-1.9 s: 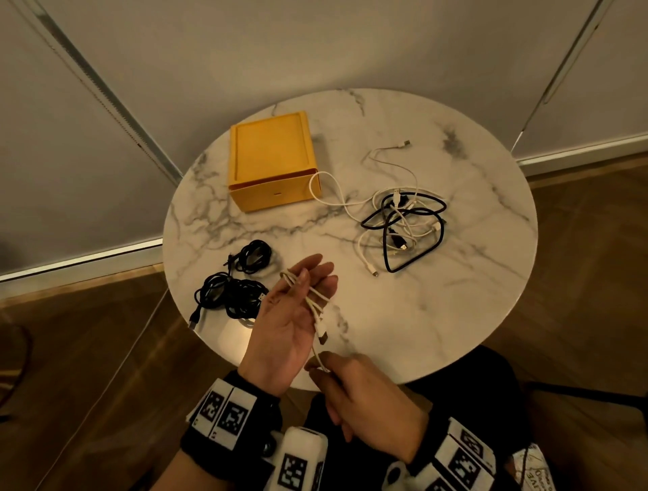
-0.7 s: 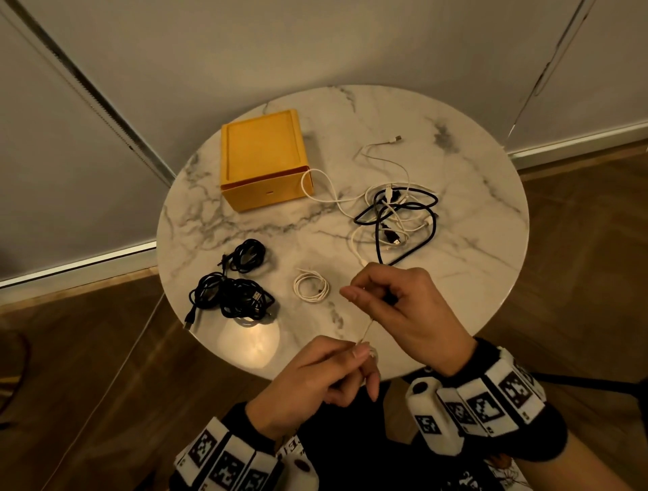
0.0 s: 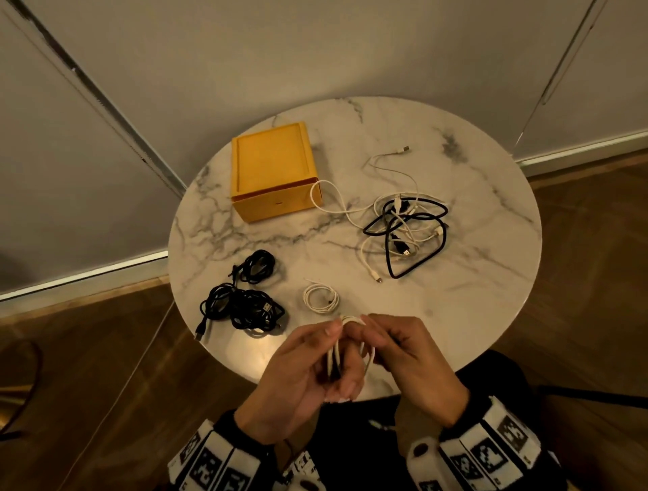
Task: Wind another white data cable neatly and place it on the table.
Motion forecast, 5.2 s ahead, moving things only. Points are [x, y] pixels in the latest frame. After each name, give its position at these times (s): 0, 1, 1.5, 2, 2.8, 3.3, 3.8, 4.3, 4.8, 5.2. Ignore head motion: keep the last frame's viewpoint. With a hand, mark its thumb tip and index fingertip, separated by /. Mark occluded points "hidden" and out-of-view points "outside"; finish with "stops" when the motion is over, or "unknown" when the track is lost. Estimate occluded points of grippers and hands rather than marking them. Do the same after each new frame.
white data cable: [350, 344] [324, 334] [348, 379] [335, 366] [335, 326] [331, 333] [336, 334] [352, 342] [358, 325] [360, 320]
left hand: [345, 319]/[383, 342] [322, 306]/[340, 291] [358, 346]/[335, 386] [339, 336]/[343, 394] [327, 290]/[335, 302] [328, 294]/[339, 307] [330, 294]/[341, 306] [356, 295]/[363, 317] [350, 284]/[368, 293] [349, 281]/[368, 292]
right hand: [362, 316]/[363, 351] [340, 376]/[333, 356] [347, 385]/[343, 376] [351, 364]/[341, 366] [356, 327]/[356, 346] [390, 313]/[383, 309] [399, 307]/[390, 300] [372, 329]/[358, 318] [373, 304]/[354, 330] [401, 289]/[395, 298]

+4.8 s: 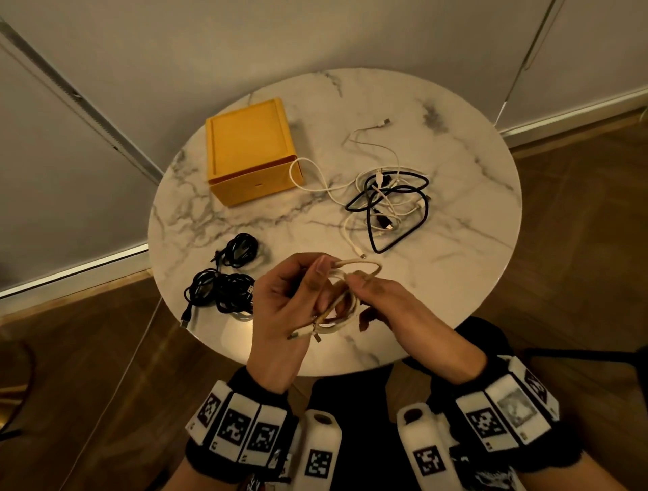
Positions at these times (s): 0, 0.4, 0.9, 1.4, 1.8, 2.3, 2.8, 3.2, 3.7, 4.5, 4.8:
white data cable: [335, 298] [341, 293] [342, 284] [347, 267] [353, 259] [348, 251] [368, 231] [356, 257] [352, 298] [313, 321] [320, 324]
left hand: [325, 258]/[343, 265] [324, 255]/[344, 265] [322, 244]/[339, 249] [323, 231]/[344, 241] [328, 228]/[356, 231] [337, 223]/[352, 231] [327, 258]/[339, 237] [322, 256]/[344, 257] [350, 304]/[351, 319] [316, 339]/[326, 335] [316, 336]/[322, 336]
right hand: [349, 276]/[332, 303] [378, 260]/[373, 270] [366, 268]/[347, 293] [372, 254]/[371, 253] [377, 253]/[377, 254] [361, 253]/[350, 269] [379, 244]/[368, 258] [366, 264]/[355, 276] [358, 289]/[359, 310] [331, 310]/[322, 319] [335, 318]/[327, 322]

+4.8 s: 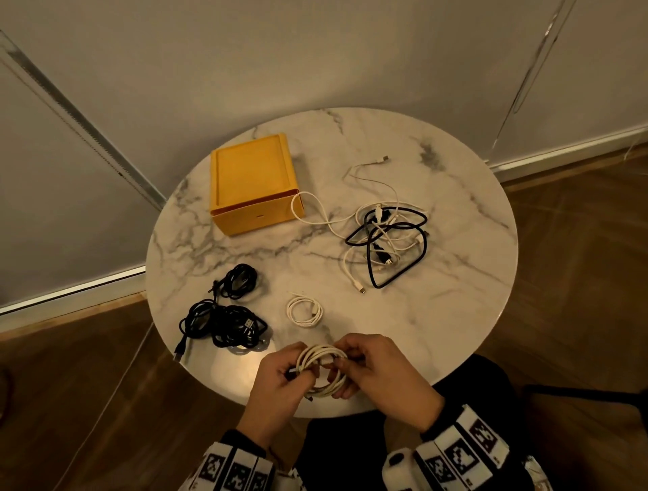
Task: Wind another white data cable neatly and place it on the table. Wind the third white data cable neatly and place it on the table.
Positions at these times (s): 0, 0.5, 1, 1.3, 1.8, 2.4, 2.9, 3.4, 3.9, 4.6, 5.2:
white data cable: [321, 370] [317, 378] [321, 338] [314, 329] [313, 302] stops
short white data cable: [357, 262] [357, 262] [357, 262] [357, 262] [357, 262] [357, 262] [357, 262] [371, 230] [414, 54] [318, 170] [290, 234]
left hand: [315, 376]/[321, 377] [314, 392]/[328, 371] [313, 337]/[310, 324] [303, 323]/[305, 315] [301, 296]/[297, 291] [300, 293]/[297, 285] [329, 272]/[334, 270] [354, 226]/[355, 226] [363, 86]/[357, 92] [317, 184]/[329, 196] [302, 217]/[309, 198]
right hand: [335, 357]/[327, 361] [334, 377]/[326, 372] [334, 344]/[331, 342] [326, 337]/[323, 335] [319, 307]/[322, 310] [320, 311]/[328, 301] [382, 313]/[383, 326] [380, 304]/[380, 322] [410, 262]/[401, 270] [346, 180]/[334, 178] [314, 281]/[318, 296]

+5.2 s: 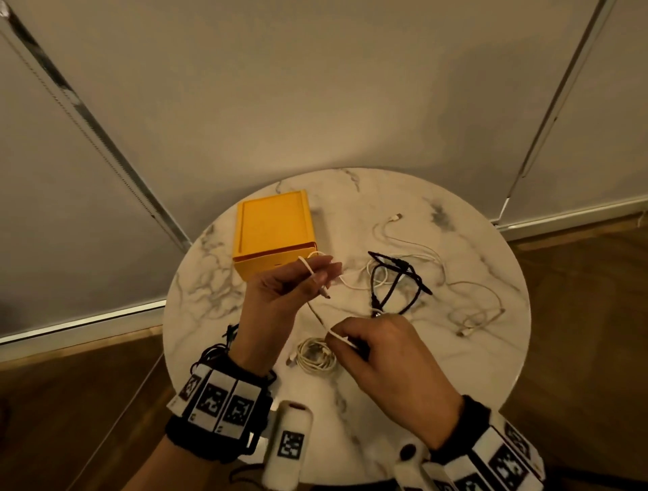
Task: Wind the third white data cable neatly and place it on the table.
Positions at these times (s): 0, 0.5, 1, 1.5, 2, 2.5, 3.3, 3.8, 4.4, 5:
short white data cable: [316, 304] [338, 279] [339, 265] [311, 284] [332, 317] [335, 327] [336, 336] [343, 336] [328, 409] [330, 376]
left hand: [321, 276]/[328, 259] [324, 290]/[349, 294] [319, 248]/[341, 246] [305, 258]/[317, 245] [323, 308]/[338, 315] [324, 316]/[328, 339] [327, 320]/[332, 338] [336, 315]/[343, 325] [319, 382]/[328, 379] [327, 361]/[331, 353]
right hand: [329, 339]/[332, 353] [340, 278]/[347, 268] [355, 251]/[348, 265] [321, 316]/[315, 324] [338, 323]/[341, 324] [345, 324]/[345, 322] [355, 327]/[358, 330] [361, 326]/[349, 325] [336, 391]/[333, 401] [343, 365]/[333, 358]

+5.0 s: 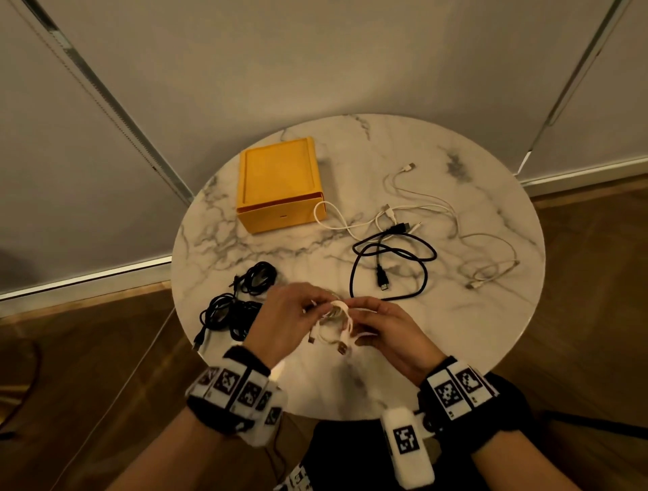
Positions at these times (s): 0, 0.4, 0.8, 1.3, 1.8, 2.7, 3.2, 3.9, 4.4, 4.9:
short white data cable: [335, 323] [323, 298] stops
thin white data cable: [459, 232] [459, 232] [459, 232] [459, 232] [459, 232] [524, 189] [416, 259] [344, 302] [347, 367] [365, 375]
left hand: [333, 308]/[337, 301] [324, 286]/[322, 284] [324, 285]/[322, 283] [357, 225]/[350, 231] [402, 194]/[414, 182] [484, 163]/[496, 200] [382, 265]/[395, 268] [350, 265]/[364, 253] [367, 322]/[379, 351] [375, 366]/[402, 397]
right hand: [349, 313]/[339, 307] [377, 322]/[371, 320] [384, 322]/[378, 325] [431, 297]/[423, 306] [430, 290]/[425, 305] [504, 232]/[526, 176] [428, 266]/[428, 244] [345, 336]/[333, 321] [348, 374]/[345, 372] [381, 359]/[383, 354]

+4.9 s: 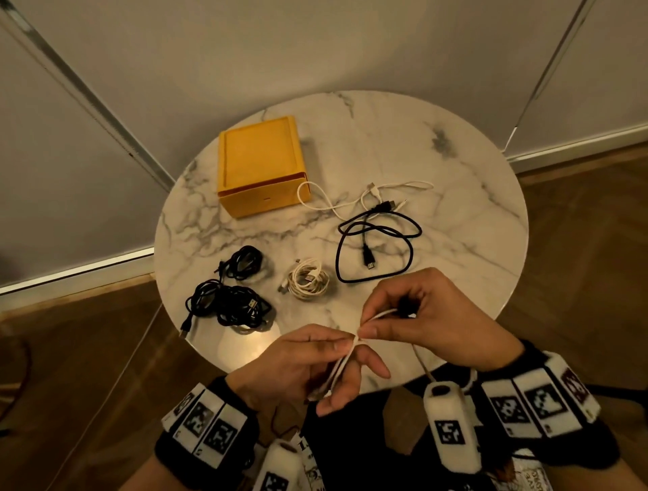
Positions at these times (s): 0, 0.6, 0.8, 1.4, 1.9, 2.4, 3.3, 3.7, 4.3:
thin white data cable: [349, 350] [327, 294] [325, 298] [331, 314] [362, 321] [355, 327] [323, 288] [409, 324] [392, 319]
left hand: [358, 341]/[386, 369] [294, 248]/[321, 252] [314, 260]/[336, 252] [332, 284]/[346, 291] [354, 317]/[365, 345] [327, 290]/[325, 316] [257, 279]/[264, 295] [370, 320]/[366, 345] [370, 325]/[370, 350]
right hand: [364, 333]/[366, 328] [344, 321]/[329, 336] [324, 340]/[316, 357] [340, 323]/[343, 338] [351, 328]/[357, 334] [362, 351]/[327, 290] [424, 309]/[405, 306] [440, 322]/[433, 313] [406, 307]/[402, 313]

